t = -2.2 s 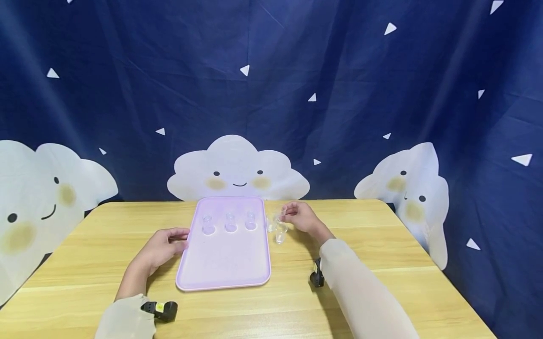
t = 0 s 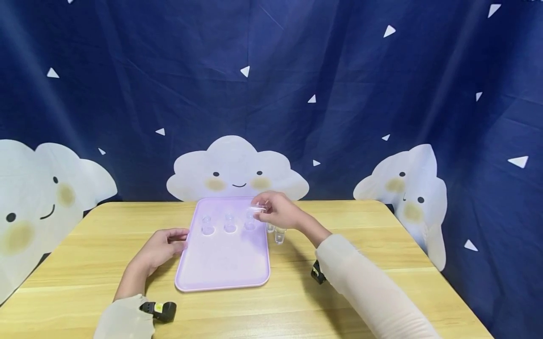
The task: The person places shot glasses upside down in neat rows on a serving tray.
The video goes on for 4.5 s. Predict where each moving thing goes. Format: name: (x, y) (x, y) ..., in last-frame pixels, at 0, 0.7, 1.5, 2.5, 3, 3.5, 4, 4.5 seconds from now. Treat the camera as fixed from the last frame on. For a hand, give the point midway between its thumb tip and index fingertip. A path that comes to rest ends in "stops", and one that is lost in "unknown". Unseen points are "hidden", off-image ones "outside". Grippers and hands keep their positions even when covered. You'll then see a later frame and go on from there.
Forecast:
clear shot glass: (257, 210) (241, 215) (215, 227) (206, 240) stops
right hand: (252, 213) (231, 219) (213, 233) (202, 243) (201, 244) (202, 242) (214, 232) (226, 222)

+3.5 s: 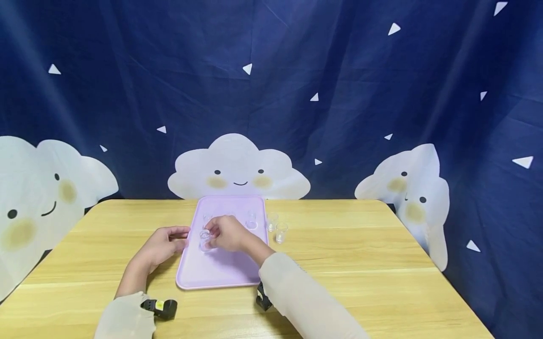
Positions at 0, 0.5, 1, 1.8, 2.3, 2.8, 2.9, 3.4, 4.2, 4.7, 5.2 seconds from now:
right hand: (203, 241) (215, 230) (227, 221) (261, 217) (278, 215) (282, 220) (282, 223) (279, 231) (279, 236) stops

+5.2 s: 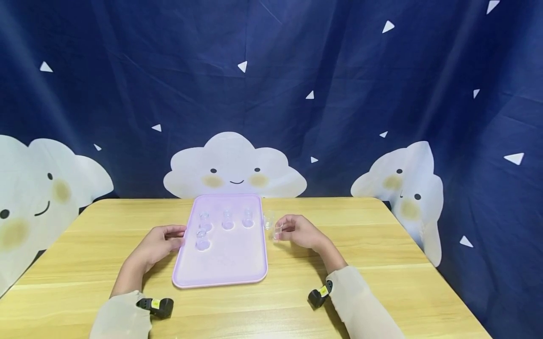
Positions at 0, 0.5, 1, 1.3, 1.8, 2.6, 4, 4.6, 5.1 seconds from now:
clear shot glass: (277, 231) (275, 228) (271, 225) (266, 224) (255, 226) (243, 225) (226, 234) stops
right hand: (276, 234) (273, 230) (269, 228) (263, 227) (252, 231) (236, 230) (223, 237) (224, 237) (228, 232)

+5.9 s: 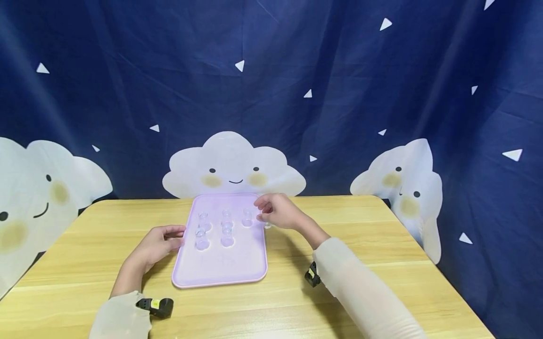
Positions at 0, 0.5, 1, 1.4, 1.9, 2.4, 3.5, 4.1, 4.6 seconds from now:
clear shot glass: (268, 224) (268, 224) (269, 221) (268, 219) (268, 219) (269, 219) (262, 222) (261, 227) (253, 229)
right hand: (255, 213) (268, 212) (269, 218) (266, 222) (268, 221) (270, 219) (261, 225) (255, 232) (250, 235)

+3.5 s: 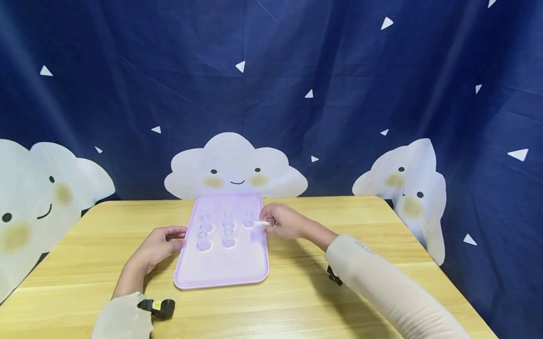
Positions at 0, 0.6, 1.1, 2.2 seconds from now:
clear shot glass: (263, 223) (262, 228) (254, 230) hidden
right hand: (262, 226) (256, 233) (252, 236) unknown

